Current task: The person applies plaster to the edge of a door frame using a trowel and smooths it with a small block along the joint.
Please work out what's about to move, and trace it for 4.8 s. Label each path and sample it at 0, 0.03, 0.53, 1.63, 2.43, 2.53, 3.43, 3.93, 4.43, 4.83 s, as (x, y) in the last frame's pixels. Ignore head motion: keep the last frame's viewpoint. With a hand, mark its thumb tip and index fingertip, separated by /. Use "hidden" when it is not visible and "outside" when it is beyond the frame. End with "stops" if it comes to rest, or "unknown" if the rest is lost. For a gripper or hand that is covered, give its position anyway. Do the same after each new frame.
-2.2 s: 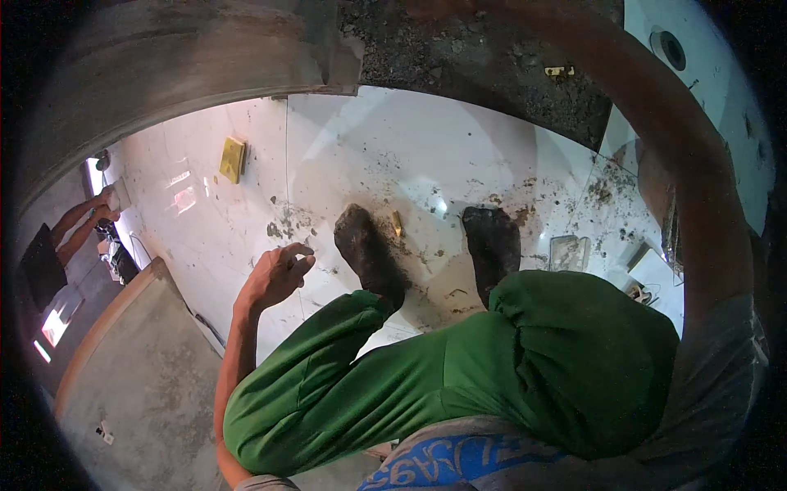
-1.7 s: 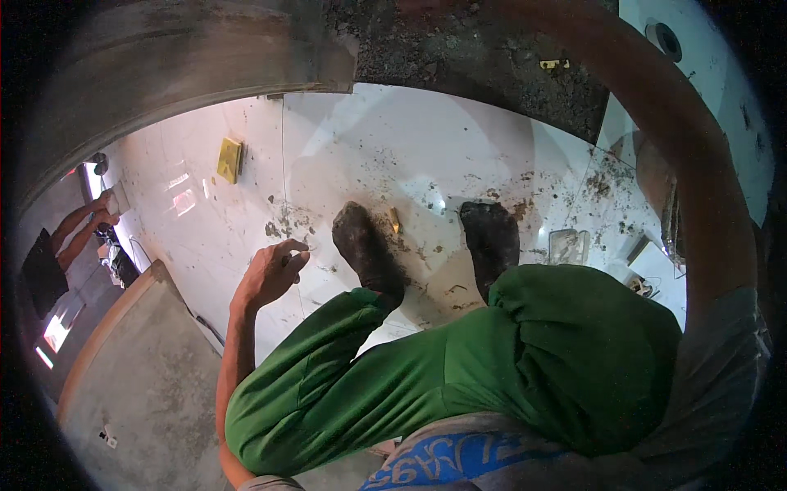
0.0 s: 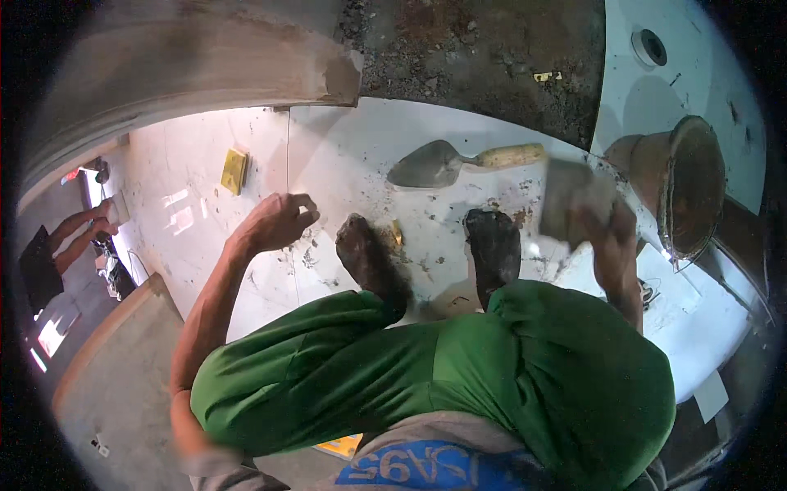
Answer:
flat gray rectangular plastering float: (575, 203) (565, 176) (336, 50) (313, 74) (331, 67) (327, 69) (344, 83) (345, 86) (350, 79) (378, 82)
left hand: (312, 213)/(309, 213) (311, 217)/(308, 216) (315, 300)/(314, 296) (312, 309)/(311, 308) (313, 310)/(314, 309) (313, 310)/(314, 309) (309, 303)/(308, 301) (306, 288)/(304, 287) stops
right hand: (576, 223)/(571, 212) (566, 195)/(560, 180) (342, 45)/(347, 42) (307, 49)/(335, 37) (336, 55)/(351, 43) (339, 53)/(354, 44) (338, 116)/(347, 119) (336, 109)/(346, 116) (339, 106)/(353, 110) (370, 99)/(379, 106)

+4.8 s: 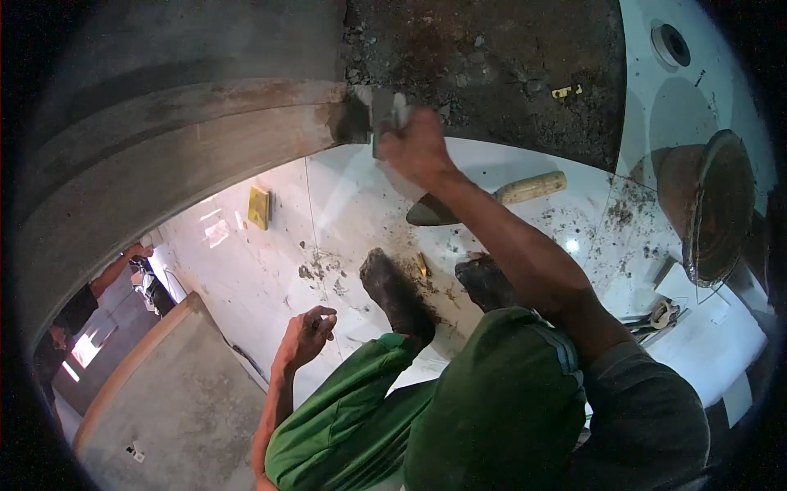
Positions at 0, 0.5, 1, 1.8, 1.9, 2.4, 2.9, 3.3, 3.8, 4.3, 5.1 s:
flat gray rectangular plastering float: (387, 118) (360, 126) (350, 127) (412, 116) (408, 131) (383, 138) (382, 156) (352, 140) stops
left hand: (334, 318)/(333, 317) (337, 319)/(336, 318) (336, 319)/(336, 318) (362, 345)/(368, 342) (377, 346)/(383, 344) (361, 304)/(366, 305) (369, 260)/(372, 259) (359, 254)/(373, 259) stops
right hand: (382, 138)/(392, 142) (355, 146)/(369, 153) (347, 151)/(362, 157) (408, 154)/(407, 141) (402, 158)/(401, 148) (376, 161)/(377, 145) (391, 173)/(404, 163) (358, 149)/(370, 132) (363, 151)/(371, 140) stops

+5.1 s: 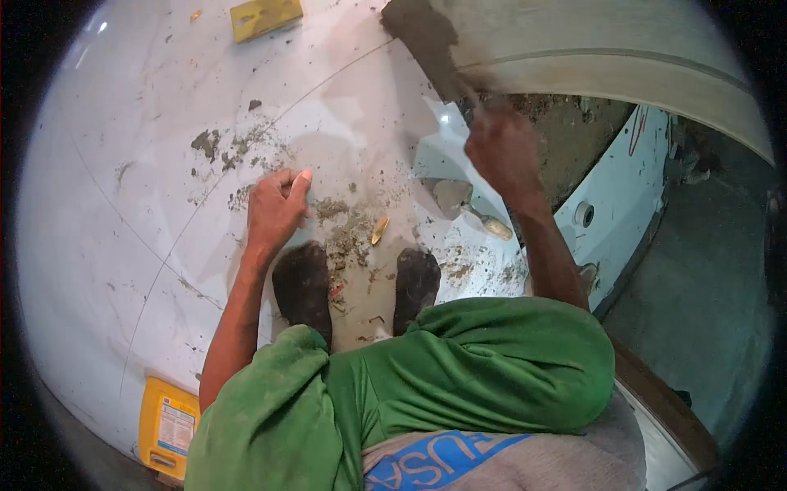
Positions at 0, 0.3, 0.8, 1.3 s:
flat gray rectangular plastering float: (470, 98) (464, 98) (452, 122) (407, 157)
left hand: (305, 174)/(305, 193) (307, 173)/(301, 196) (308, 172)/(305, 190) (332, 136)/(327, 139)
right hand: (480, 120)/(486, 121) (475, 116)/(482, 119) (459, 142)/(466, 140) (411, 177)/(415, 177)

